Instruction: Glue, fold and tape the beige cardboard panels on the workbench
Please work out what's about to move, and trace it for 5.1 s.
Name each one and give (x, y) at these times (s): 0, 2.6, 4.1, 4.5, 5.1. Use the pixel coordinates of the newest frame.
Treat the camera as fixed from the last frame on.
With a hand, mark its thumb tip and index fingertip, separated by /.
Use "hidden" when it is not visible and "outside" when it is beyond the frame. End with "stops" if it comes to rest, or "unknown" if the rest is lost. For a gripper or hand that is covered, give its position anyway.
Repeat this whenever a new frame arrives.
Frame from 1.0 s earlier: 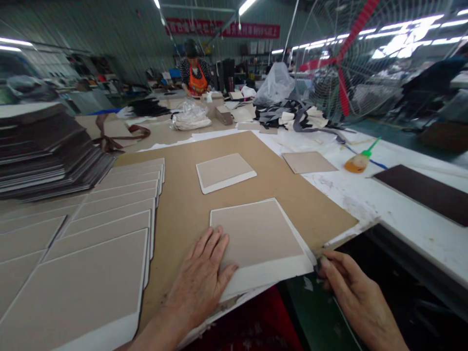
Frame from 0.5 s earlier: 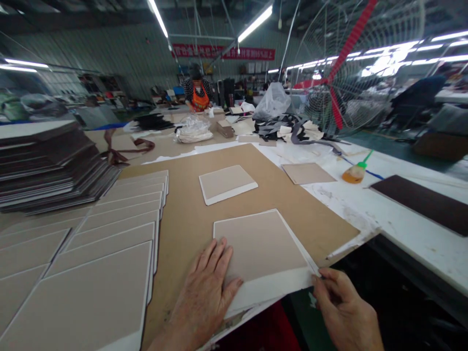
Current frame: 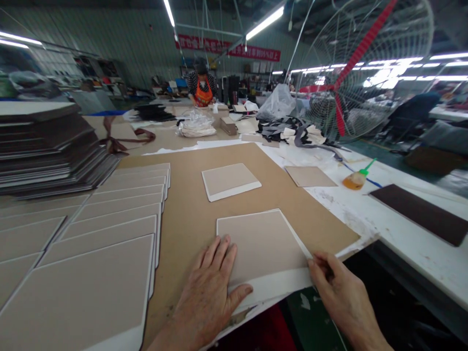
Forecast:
beige panel with white backing: (263, 253) (234, 184) stops
beige cardboard panel: (310, 176) (307, 174) hidden hidden (268, 259)
right hand: (312, 262)/(311, 259) (307, 188)/(305, 178) unknown

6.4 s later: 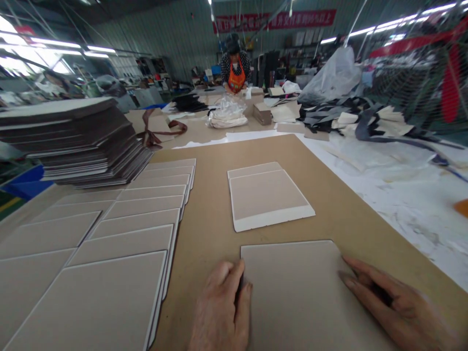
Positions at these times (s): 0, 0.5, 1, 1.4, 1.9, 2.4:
right hand: (347, 280)/(343, 261) (345, 276)/(338, 261) (344, 276)/(336, 260) (344, 279)/(334, 260) (348, 287)/(340, 264) (355, 291)/(326, 266)

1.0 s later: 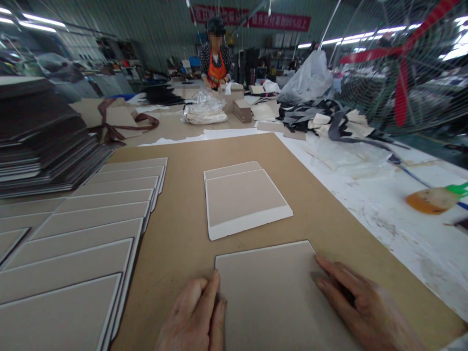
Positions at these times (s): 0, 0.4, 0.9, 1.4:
beige cardboard panel: (276, 300) (275, 302) (282, 308) (281, 315)
right hand: (320, 278)/(313, 261) (321, 281)/(311, 261) (324, 287)/(316, 263) (331, 292)/(304, 269)

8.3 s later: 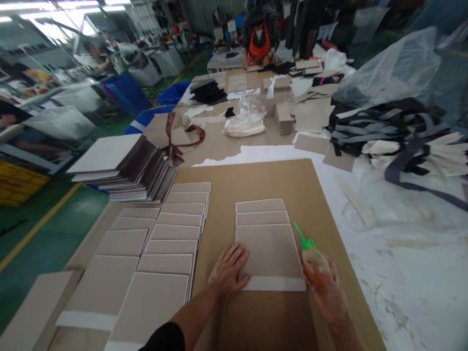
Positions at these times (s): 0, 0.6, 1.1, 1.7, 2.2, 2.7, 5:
glue bottle with green nozzle: (314, 259) (311, 257) (309, 255) (300, 253) (298, 252) (300, 255) (299, 236)

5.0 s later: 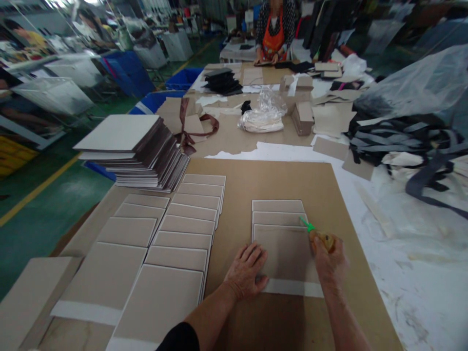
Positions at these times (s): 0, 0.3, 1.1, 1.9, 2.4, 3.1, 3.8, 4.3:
glue bottle with green nozzle: (322, 240) (294, 236) (309, 230) (290, 221) (306, 221) (316, 221) (277, 218) (281, 217)
right hand: (317, 237)/(326, 234) (291, 235)/(296, 231) (306, 229)/(312, 229) (287, 219)/(290, 218) (304, 219)/(310, 218) (310, 219)/(317, 217) (275, 216)/(278, 214) (277, 217)/(280, 214)

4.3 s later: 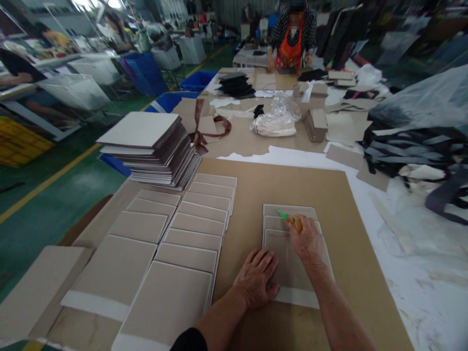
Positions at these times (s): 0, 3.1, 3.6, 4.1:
glue bottle with green nozzle: (295, 222) hidden (199, 334) (167, 314)
left hand: (278, 289)/(279, 260) (158, 324)/(171, 300) (146, 333)/(161, 308) (147, 336)/(160, 310)

